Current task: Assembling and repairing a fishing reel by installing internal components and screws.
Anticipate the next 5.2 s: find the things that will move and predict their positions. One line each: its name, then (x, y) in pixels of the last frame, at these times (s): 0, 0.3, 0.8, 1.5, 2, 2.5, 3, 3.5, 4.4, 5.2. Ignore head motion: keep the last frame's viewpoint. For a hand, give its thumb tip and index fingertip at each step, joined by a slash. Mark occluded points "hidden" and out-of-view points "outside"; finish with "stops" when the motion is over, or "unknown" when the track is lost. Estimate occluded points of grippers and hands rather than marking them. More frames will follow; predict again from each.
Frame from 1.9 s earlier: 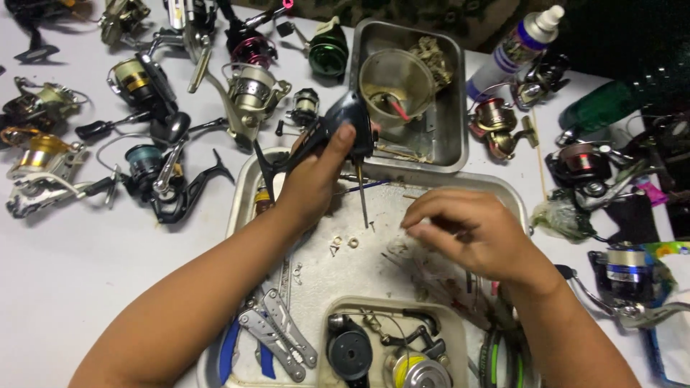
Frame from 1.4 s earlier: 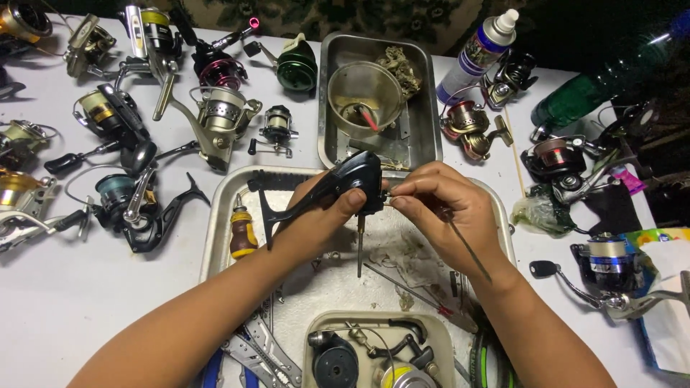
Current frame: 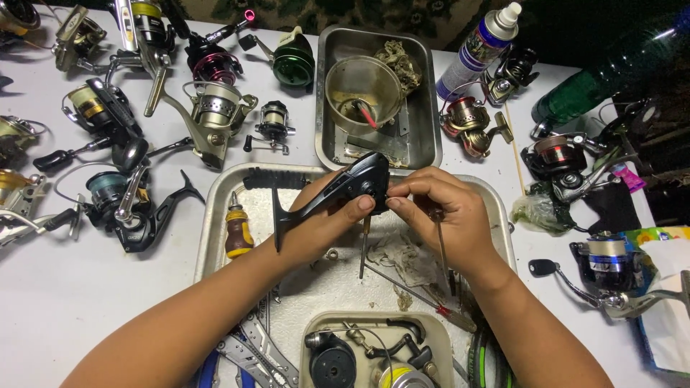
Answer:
black fishing reel body: (351, 188) (348, 184) (336, 178) (356, 197) (358, 196) (358, 196) (361, 200) (361, 201) (358, 193) (340, 172)
long screwdriver with translucent pink handle: (440, 235) (420, 216) (581, 141) (494, 180) (489, 189) (484, 194) (481, 200) (483, 202) (483, 212) (471, 194)
left hand: (375, 193)/(376, 191) (370, 192)/(375, 196) (350, 180)/(368, 191) (371, 202)/(351, 241) (374, 200)/(342, 214) (373, 197)/(363, 217) (377, 203)/(369, 215) (376, 205)/(347, 222) (375, 202)/(381, 169) (356, 186)/(363, 146)
right hand: (389, 194)/(389, 189) (413, 199)/(412, 169) (625, 155)/(627, 127) (535, 177)/(572, 120) (517, 187)/(562, 151) (503, 190)/(552, 155) (518, 212)/(545, 169) (497, 211)/(554, 183) (476, 215)/(526, 200) (494, 204)/(525, 170)

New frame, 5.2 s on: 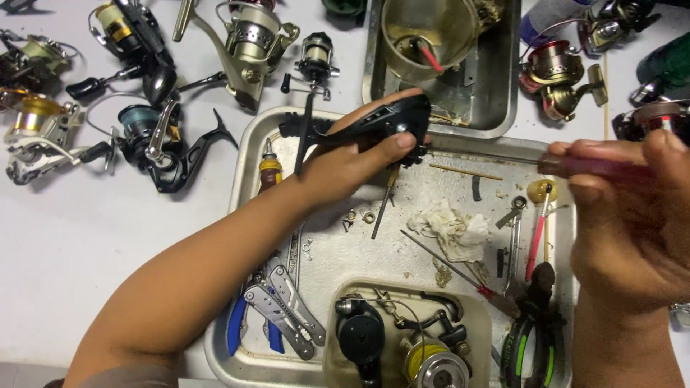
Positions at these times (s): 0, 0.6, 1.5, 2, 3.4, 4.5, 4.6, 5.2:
black fishing reel body: (390, 122) (393, 124) (390, 121) (382, 133) (384, 130) (407, 158) (411, 160) (420, 164)
long screwdriver with translucent pink handle: (561, 165) (569, 171) (565, 184) (581, 167) (539, 191) (501, 195) (501, 201) (508, 209)
left hand: (411, 142)/(421, 91) (412, 144)/(422, 94) (414, 144)/(421, 75) (416, 155)/(397, 72) (414, 154)/(402, 68) (433, 183)/(431, 106) (437, 185)/(433, 108) (446, 191)/(443, 115)
right hand: (590, 181)/(662, 139) (600, 182)/(601, 160) (562, 200)/(620, 204) (568, 196)/(633, 201) (551, 215)/(550, 177) (518, 214)/(511, 194) (521, 235)/(512, 202) (541, 218)/(506, 207)

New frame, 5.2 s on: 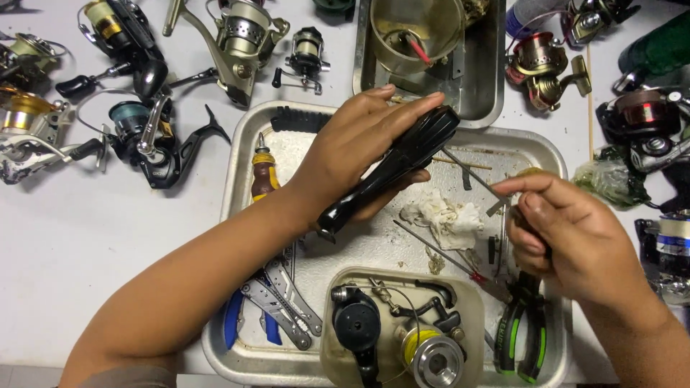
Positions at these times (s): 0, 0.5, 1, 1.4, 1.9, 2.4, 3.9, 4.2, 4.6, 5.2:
long screwdriver with translucent pink handle: (496, 195) (498, 203) (493, 202) (475, 181) (478, 175) (487, 170) (487, 176) (477, 183) (473, 176) (466, 183)
right hand: (527, 203)/(495, 194) (515, 213)/(490, 194) (506, 218)/(481, 193) (486, 202)/(478, 181) (495, 185)/(483, 172) (525, 182)/(492, 167) (499, 208)/(492, 173) (489, 195)/(465, 173) (487, 203)/(480, 179) (483, 205)/(466, 188)

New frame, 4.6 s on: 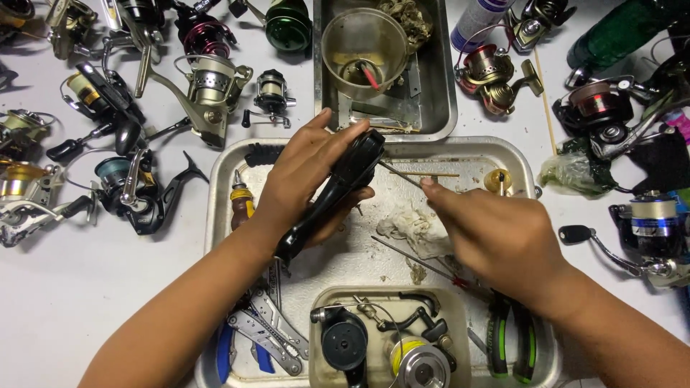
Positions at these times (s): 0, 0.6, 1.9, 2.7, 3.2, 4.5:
left hand: (375, 195)/(362, 127) (377, 195)/(363, 129) (368, 184)/(349, 120) (369, 187)/(349, 123) (372, 185)/(351, 129) (371, 195)/(358, 127)
right hand: (443, 212)/(429, 191) (440, 214)/(424, 200) (429, 206)/(420, 178) (440, 196)/(416, 182) (443, 208)/(420, 189) (447, 203)/(435, 188)

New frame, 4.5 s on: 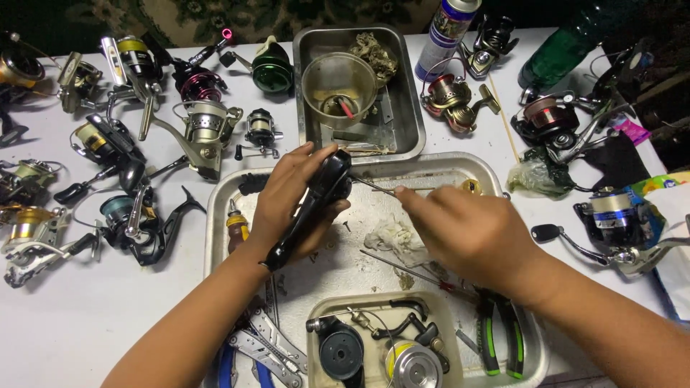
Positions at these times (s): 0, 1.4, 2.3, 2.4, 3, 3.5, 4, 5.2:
black fishing reel body: (322, 190) (314, 196) (314, 187) (317, 188) (324, 189) (321, 190) (326, 190) (348, 186)
long screwdriver with translucent pink handle: (395, 194) (388, 190) (377, 185) (381, 184) (378, 183) (374, 178) (400, 205) (426, 256)
left hand: (349, 206)/(332, 150) (342, 210)/(317, 154) (342, 202)/(318, 145) (343, 203)/(320, 147) (349, 206)/(329, 151) (347, 205)/(325, 149) (347, 204)/(331, 152) (371, 204)/(367, 151)
right hand: (417, 209)/(404, 196) (411, 185)/(389, 184) (407, 209)/(381, 183) (412, 186)/(378, 178) (418, 187)/(380, 181) (417, 185)/(375, 178) (393, 219)/(380, 199) (401, 190)/(393, 145)

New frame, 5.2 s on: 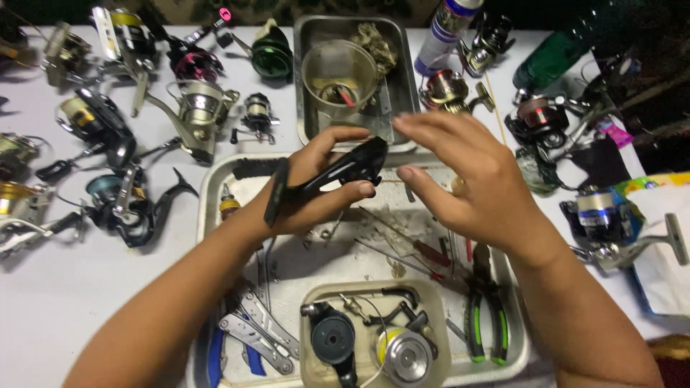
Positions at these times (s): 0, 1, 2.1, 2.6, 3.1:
black fishing reel body: (347, 169) (448, 175) (336, 190) (325, 183) (326, 180)
left hand: (370, 187)/(366, 136) (295, 136)/(300, 130) (347, 204)/(345, 190) (336, 188)/(332, 153) (335, 189)/(333, 153)
right hand: (400, 174)/(395, 128) (458, 150)/(472, 136) (403, 175)/(403, 141) (368, 173)/(372, 169) (370, 178)/(371, 174)

